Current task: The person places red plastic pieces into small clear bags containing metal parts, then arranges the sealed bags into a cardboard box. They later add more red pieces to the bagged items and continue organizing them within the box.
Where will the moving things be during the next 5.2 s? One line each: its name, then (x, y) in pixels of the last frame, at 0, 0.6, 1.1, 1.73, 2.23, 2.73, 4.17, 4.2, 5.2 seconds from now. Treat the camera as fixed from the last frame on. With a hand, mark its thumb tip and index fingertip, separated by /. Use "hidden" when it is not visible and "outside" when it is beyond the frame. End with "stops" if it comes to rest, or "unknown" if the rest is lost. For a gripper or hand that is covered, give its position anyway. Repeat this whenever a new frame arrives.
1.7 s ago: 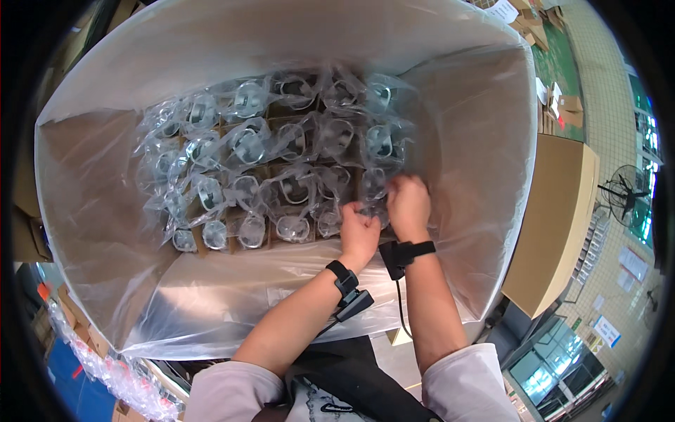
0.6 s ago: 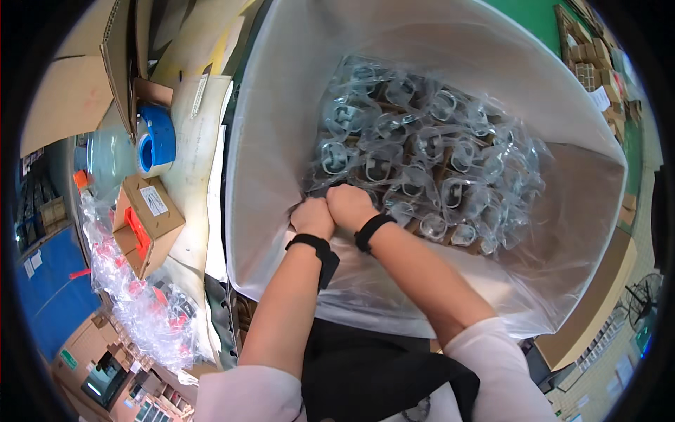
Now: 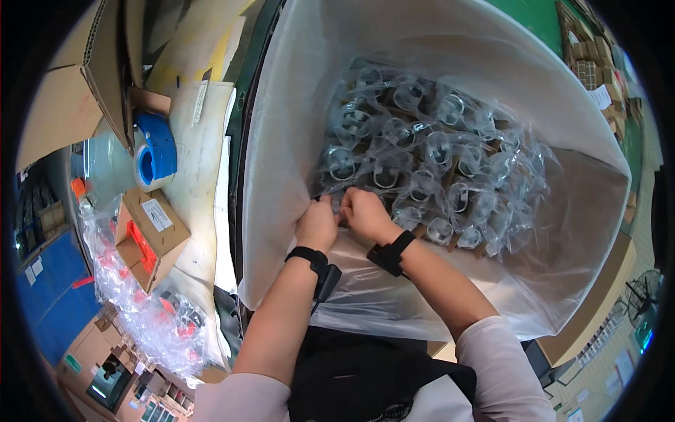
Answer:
left hand: (328, 214)/(326, 206) (322, 209)/(313, 205) (324, 224)/(322, 222) (362, 235)/(358, 232) (371, 226)/(363, 220) (374, 221)/(373, 209) (407, 261)/(395, 257) (412, 260)/(398, 257) (397, 249)/(395, 243)
right hand: (345, 208)/(349, 204) (350, 211)/(354, 203) (360, 194)/(364, 196) (369, 210)/(370, 211) (389, 237)/(390, 231) (382, 219)/(385, 220) (405, 229)/(407, 228) (405, 228)/(406, 227) (415, 229)/(423, 229)

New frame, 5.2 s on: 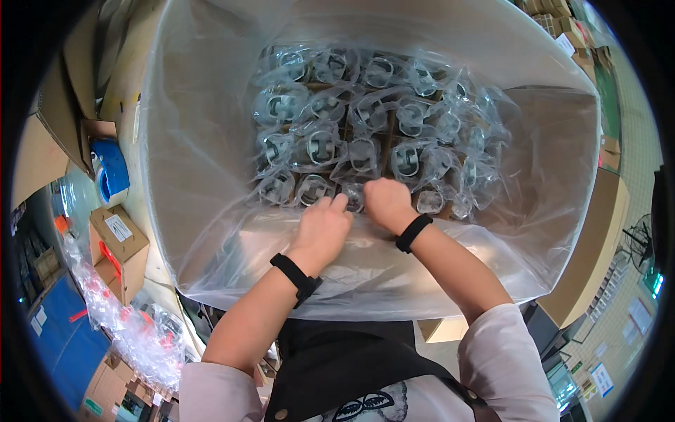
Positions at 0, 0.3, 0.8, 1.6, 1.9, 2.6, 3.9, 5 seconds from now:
left hand: (345, 224)/(342, 218) (361, 249)/(340, 238) (398, 256)/(397, 256) (376, 182)/(373, 182) (388, 216)/(392, 210) (434, 232)/(430, 228) (424, 216)/(428, 205) (421, 227)/(416, 227)
right hand: (365, 201)/(375, 200) (390, 192)/(399, 197) (395, 206)/(394, 207) (405, 203)/(406, 200) (415, 211)/(414, 214) (429, 201)/(430, 193) (451, 215)/(452, 217) (448, 213)/(451, 209)

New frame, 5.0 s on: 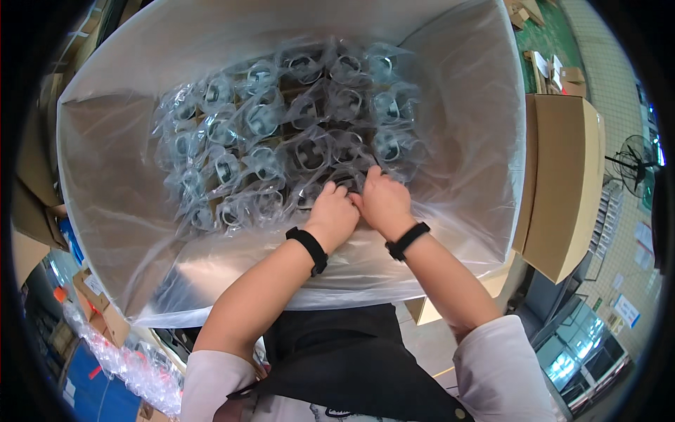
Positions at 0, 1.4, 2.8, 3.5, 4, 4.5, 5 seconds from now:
bunch of red plastic packets: hidden hidden hidden hidden (96, 323) (101, 296) (94, 326)
left hand: (344, 217)/(341, 219) (381, 186)/(378, 185) (377, 197)/(374, 200) (310, 308)/(307, 292) (101, 333)/(104, 333) (104, 300)/(99, 298) (91, 326)/(88, 320)
right hand: (371, 195)/(375, 190) (401, 191)/(407, 187) (404, 198)/(402, 197) (388, 203)/(395, 195) (251, 328)/(239, 310) (160, 359)/(156, 341) (110, 347)/(106, 332)

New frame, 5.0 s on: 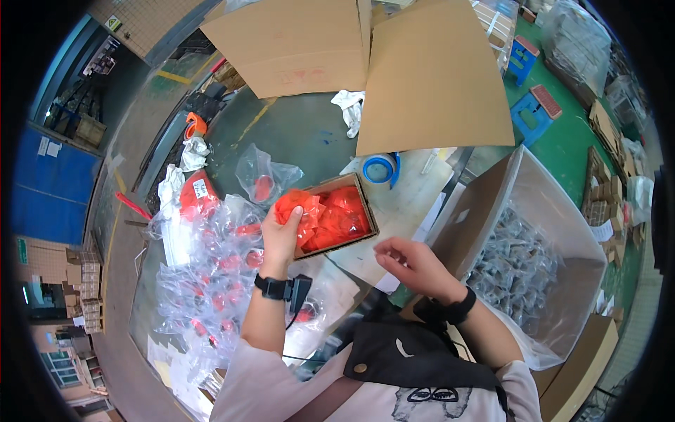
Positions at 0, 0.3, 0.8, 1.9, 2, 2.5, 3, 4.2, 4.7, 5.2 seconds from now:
bunch of red plastic packets: (297, 211) (354, 260) (474, 273) (521, 324) (517, 326) (505, 315) (497, 317) (478, 317) (477, 308) (472, 301)
red plastic packet: hidden hidden (467, 255) (523, 320) stops
red plastic packet: hidden hidden hidden hidden hidden hidden (524, 312) hidden (501, 302) (501, 302)
left hand: (300, 207)/(296, 197) (358, 249)/(363, 235) (483, 274)/(486, 266) (527, 314)/(525, 317) (524, 316)/(522, 319) (514, 313)/(508, 310) (505, 320)/(499, 316) (486, 317)/(481, 314) (483, 300)/(480, 303) (473, 292)/(473, 292)
right hand: (380, 263)/(378, 248) (359, 223)/(338, 216) (487, 268)/(505, 246) (524, 324)/(521, 326) (521, 324)/(519, 326) (523, 322)/(528, 315) (528, 311)/(524, 312) (493, 291)/(492, 292) (487, 303)/(486, 301) (490, 296)/(490, 293)

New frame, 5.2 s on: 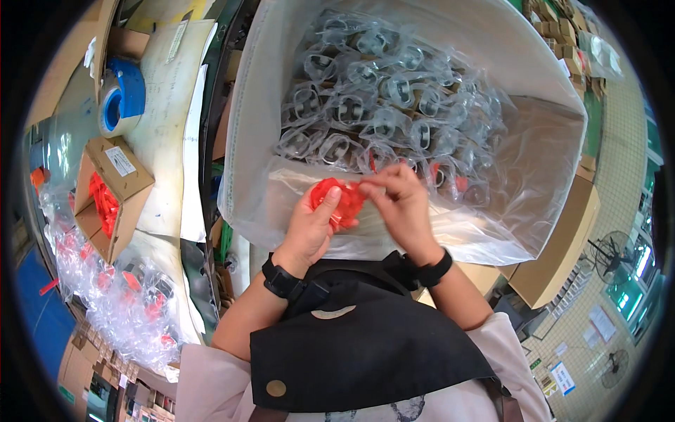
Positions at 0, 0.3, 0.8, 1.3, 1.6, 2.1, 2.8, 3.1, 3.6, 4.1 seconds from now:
bunch of red plastic packets: (335, 204) (332, 210) (323, 213) (335, 222) (328, 221) (318, 213) (329, 203) (325, 203) (326, 204) (330, 205)
red plastic packet: (353, 193) (335, 151) stops
red plastic packet: hidden hidden (349, 164) (301, 140) (301, 134) (298, 145) stops
red plastic packet: hidden hidden hidden hidden hidden (336, 179) (302, 111) (292, 91) (302, 104) (311, 116)
left hand: (333, 187)/(341, 182) (339, 196)/(341, 196) (334, 194)/(332, 198) (347, 203)/(344, 206) (334, 203)/(339, 203) (335, 190)/(334, 195) (334, 184)/(337, 182) (332, 186)/(333, 184) (332, 186)/(333, 185) (336, 190)/(337, 187)
right hand: (368, 187)/(368, 180) (361, 153)/(365, 142) (362, 161)/(365, 161) (315, 139)/(310, 138) (307, 139)/(311, 138) (337, 209)/(328, 181) (347, 110)/(334, 95) (299, 95)/(290, 90) (301, 93)/(298, 88) (324, 119)/(323, 117)

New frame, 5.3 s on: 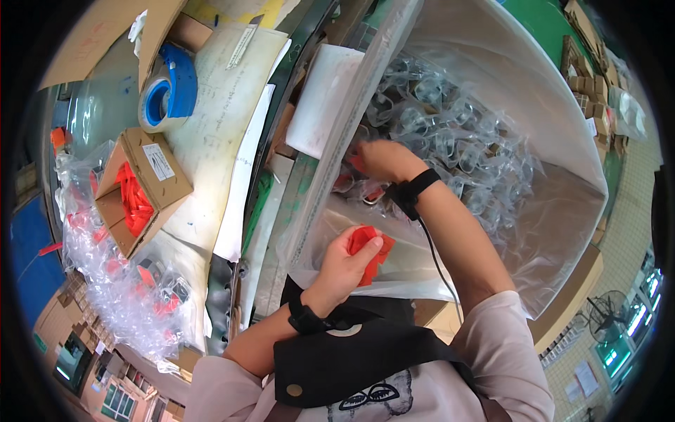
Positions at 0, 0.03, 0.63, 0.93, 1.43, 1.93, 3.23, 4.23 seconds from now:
bunch of red plastic packets: (369, 252) (369, 252) (369, 249) (371, 249) (398, 215) (417, 245) (434, 250) (455, 239)
red plastic packet: (358, 161) (359, 164) (354, 157) (363, 143) (357, 144) stops
red plastic packet: hidden hidden hidden hidden (423, 165) (398, 155) stops
red plastic packet: hidden hidden hidden hidden hidden (451, 193) (425, 179) (425, 179)
left hand: (379, 240)/(379, 234) (379, 239)/(379, 234) (377, 238)/(378, 233) (379, 235)/(381, 229) (399, 193)/(402, 192) (430, 223)/(431, 225) (439, 239)/(441, 233) (460, 234)/(458, 232)
right hand: (361, 161)/(364, 156) (364, 167)/(367, 162) (366, 156)/(368, 157) (375, 151)/(370, 151) (430, 176)/(432, 170) (457, 202)/(456, 197) (455, 207)/(452, 197) (500, 213)/(500, 213)

